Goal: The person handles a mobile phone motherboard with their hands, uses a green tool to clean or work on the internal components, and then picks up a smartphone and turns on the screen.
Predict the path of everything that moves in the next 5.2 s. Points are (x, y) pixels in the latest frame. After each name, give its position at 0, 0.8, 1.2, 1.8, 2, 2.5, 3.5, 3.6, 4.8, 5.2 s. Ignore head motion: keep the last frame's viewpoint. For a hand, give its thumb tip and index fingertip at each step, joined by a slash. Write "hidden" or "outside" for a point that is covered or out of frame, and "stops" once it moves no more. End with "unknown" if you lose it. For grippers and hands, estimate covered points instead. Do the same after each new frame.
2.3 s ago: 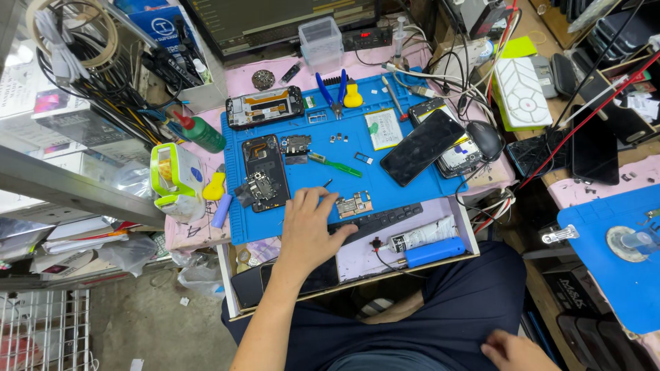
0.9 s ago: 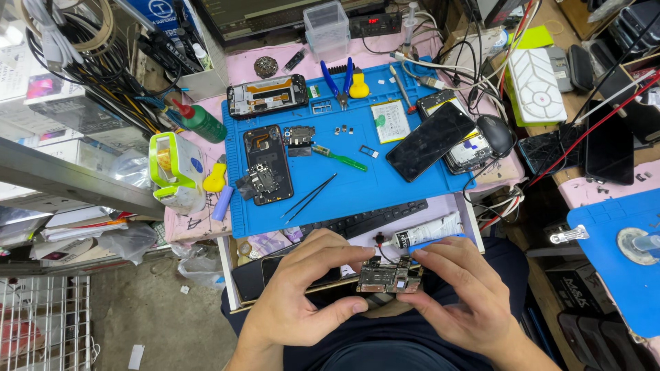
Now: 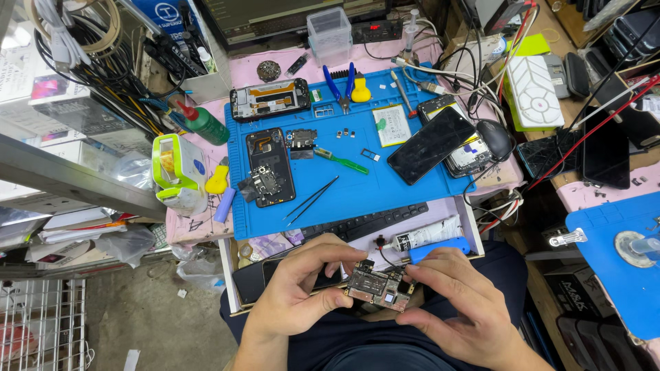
phone motherboard: (381, 285) (296, 267) (300, 270) (331, 279) (330, 277) (347, 245) (335, 249) (335, 251) (349, 269) (369, 281)
green toothbrush: (342, 161) (336, 161) (351, 158) (374, 281) (369, 272) (406, 276) (409, 264) (404, 262) (446, 223) (459, 286)
left hand: (351, 308)/(361, 255) (264, 266)/(295, 234) (276, 257)/(306, 240) (305, 257)/(333, 251) (306, 257)/(330, 252) (349, 289)/(333, 236) (337, 274)/(325, 235) (338, 275)/(326, 235) (347, 295)/(332, 250) (369, 313)/(354, 257)
right hand: (397, 323)/(411, 267) (349, 173)/(349, 156) (359, 176)/(356, 170) (354, 280)/(344, 254) (359, 278)/(345, 250) (368, 251)/(374, 235) (412, 269)/(405, 258) (413, 264)/(407, 253) (451, 230)/(453, 216) (401, 306)/(396, 246)

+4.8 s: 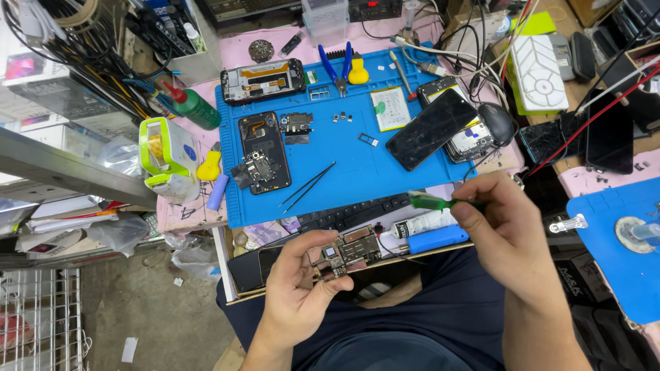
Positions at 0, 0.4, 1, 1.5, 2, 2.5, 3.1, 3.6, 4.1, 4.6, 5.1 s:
phone motherboard: (348, 254) (368, 266) (372, 263) (368, 263) (371, 254) (363, 262) (362, 264) (361, 255) (347, 258) (363, 267) (357, 282)
green toothbrush: (449, 204) (462, 271) (472, 269) (462, 273) (405, 263) (410, 251) (454, 254) (447, 277) (408, 261) (398, 249) (438, 209)
left hand: (345, 280)/(329, 235) (368, 298)/(352, 242) (353, 292)/(328, 245) (349, 291)/(322, 247) (357, 281)/(337, 246) (358, 287)/(339, 251) (347, 290)/(328, 245) (350, 281)/(345, 225) (321, 262)/(352, 223) (342, 274)/(376, 237) (336, 290)/(370, 246)
right hand: (453, 212)/(455, 197) (401, 290)/(395, 229) (402, 280)/(400, 233) (396, 282)/(394, 230) (418, 261)/(422, 254) (415, 251)/(418, 246) (409, 294)/(400, 227) (384, 280)/(389, 234) (412, 256)/(410, 242) (407, 247)/(403, 241) (459, 216)/(450, 211)

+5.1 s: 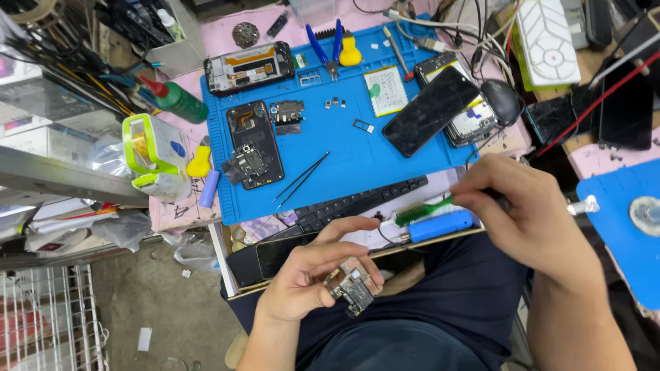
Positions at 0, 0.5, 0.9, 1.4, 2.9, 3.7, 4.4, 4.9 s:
phone motherboard: (351, 288) (338, 258) (369, 263) (353, 267) (356, 267) (351, 253) (353, 260) (364, 257)
green toothbrush: (438, 205) (423, 262) (395, 268) (401, 274) (432, 247) (411, 267) (400, 288) (395, 278)
left hand: (328, 298)/(365, 248) (314, 277)/(326, 222) (346, 284)/(363, 234) (336, 288)/(345, 236) (334, 289)/(338, 233) (329, 273)/(340, 221) (354, 283)/(345, 232) (354, 281)/(343, 229)
right hand: (461, 212)/(451, 207) (432, 264)/(418, 256) (404, 274)/(404, 277) (412, 278)/(407, 283) (415, 286)/(403, 263) (418, 277)/(395, 282) (403, 283)/(407, 306) (405, 276)/(405, 297)

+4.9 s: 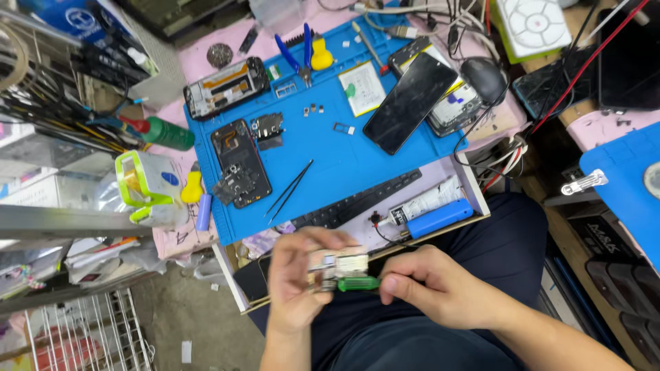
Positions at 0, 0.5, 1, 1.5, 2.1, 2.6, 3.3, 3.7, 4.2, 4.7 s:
phone motherboard: (338, 268) (331, 275) (346, 276) (347, 282) (350, 287) (348, 286) (323, 282) (329, 276) (359, 263) (359, 258)
green toothbrush: (382, 282) (421, 268) (411, 269) (402, 287) (382, 282) (389, 278) (403, 254) (393, 281) (380, 282) (380, 269)
left hand: (329, 295)/(315, 243) (319, 300)/(306, 251) (327, 304)/(318, 253) (312, 304)/(342, 253) (318, 304)/(363, 265) (318, 317)/(358, 273) (296, 288)/(333, 229) (305, 286)/(333, 234) (353, 289)/(344, 241) (356, 280)/(344, 237)
right hand: (390, 279)/(395, 300) (398, 290)/(390, 259) (379, 296)/(376, 246) (375, 312)/(390, 273) (397, 274)/(391, 265) (396, 270)/(390, 260) (413, 255)/(409, 244) (402, 279)/(396, 267) (392, 284)/(402, 288) (395, 276)/(403, 281)

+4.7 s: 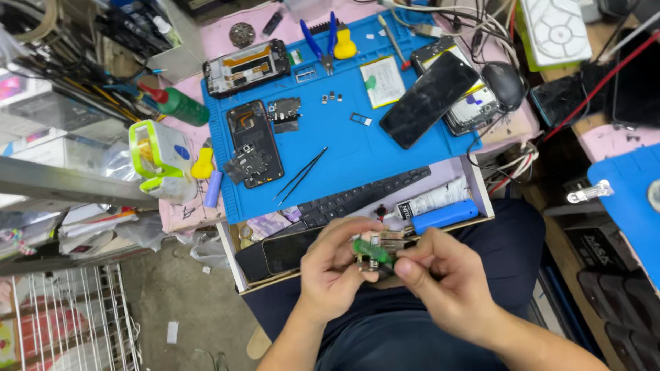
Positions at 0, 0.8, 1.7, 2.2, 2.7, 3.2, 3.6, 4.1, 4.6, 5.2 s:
phone motherboard: (378, 248) (347, 255) (352, 267) (355, 279) (358, 280) (365, 284) (358, 278) (346, 272) (345, 256) (359, 256)
green toothbrush: (395, 263) (431, 280) (437, 255) (402, 278) (389, 278) (388, 287) (397, 266) (421, 242) (426, 251) (396, 274)
left hand: (374, 270)/(365, 227) (335, 278)/(330, 228) (332, 292)/(332, 239) (331, 293)/(369, 246) (336, 290)/(366, 256) (347, 297)/(373, 259) (343, 295)/(366, 258) (323, 281)/(349, 244) (318, 271)/(330, 233) (339, 278)/(355, 231)
right hand: (410, 270)/(417, 277) (445, 282)/(446, 276) (461, 264)/(451, 256) (420, 267)/(419, 253) (410, 263)/(411, 252) (409, 264)/(408, 257) (412, 255)/(411, 245) (441, 230)/(438, 217) (445, 246)/(428, 242) (408, 273)/(406, 271)

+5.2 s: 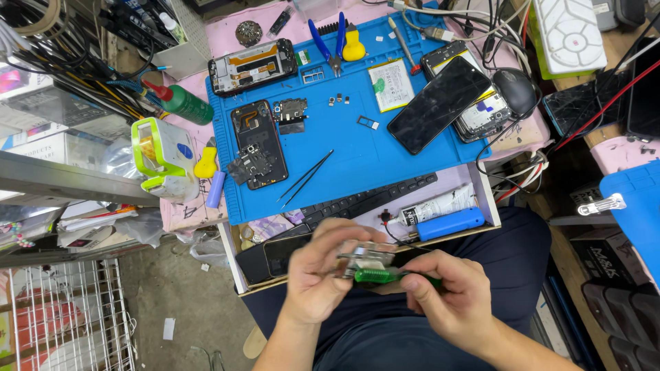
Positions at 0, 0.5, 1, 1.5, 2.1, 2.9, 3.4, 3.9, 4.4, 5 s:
phone motherboard: (363, 260) (379, 269) (347, 268) (346, 263) (350, 265) (362, 250) (369, 263) (357, 275) (350, 284) (349, 281)
green toothbrush: (400, 277) (405, 276) (414, 277) (435, 263) (431, 261) (423, 262) (404, 256) (406, 280) (427, 289) (414, 281)
left hand: (342, 282)/(359, 233) (351, 289)/(373, 245) (318, 286)/(338, 235) (314, 278)/(339, 227) (316, 273)/(351, 225) (350, 255)/(371, 226) (379, 266)/(379, 251) (368, 275)/(371, 262) (361, 287)/(364, 272) (357, 282)/(359, 269)
right hand: (413, 277)/(410, 274) (415, 277)/(416, 275) (425, 277)/(424, 277) (448, 269)/(433, 273) (423, 283)/(404, 265) (389, 276)/(389, 271) (408, 270)/(400, 278) (407, 286)/(402, 289) (438, 288)/(422, 272) (415, 294)/(389, 260)

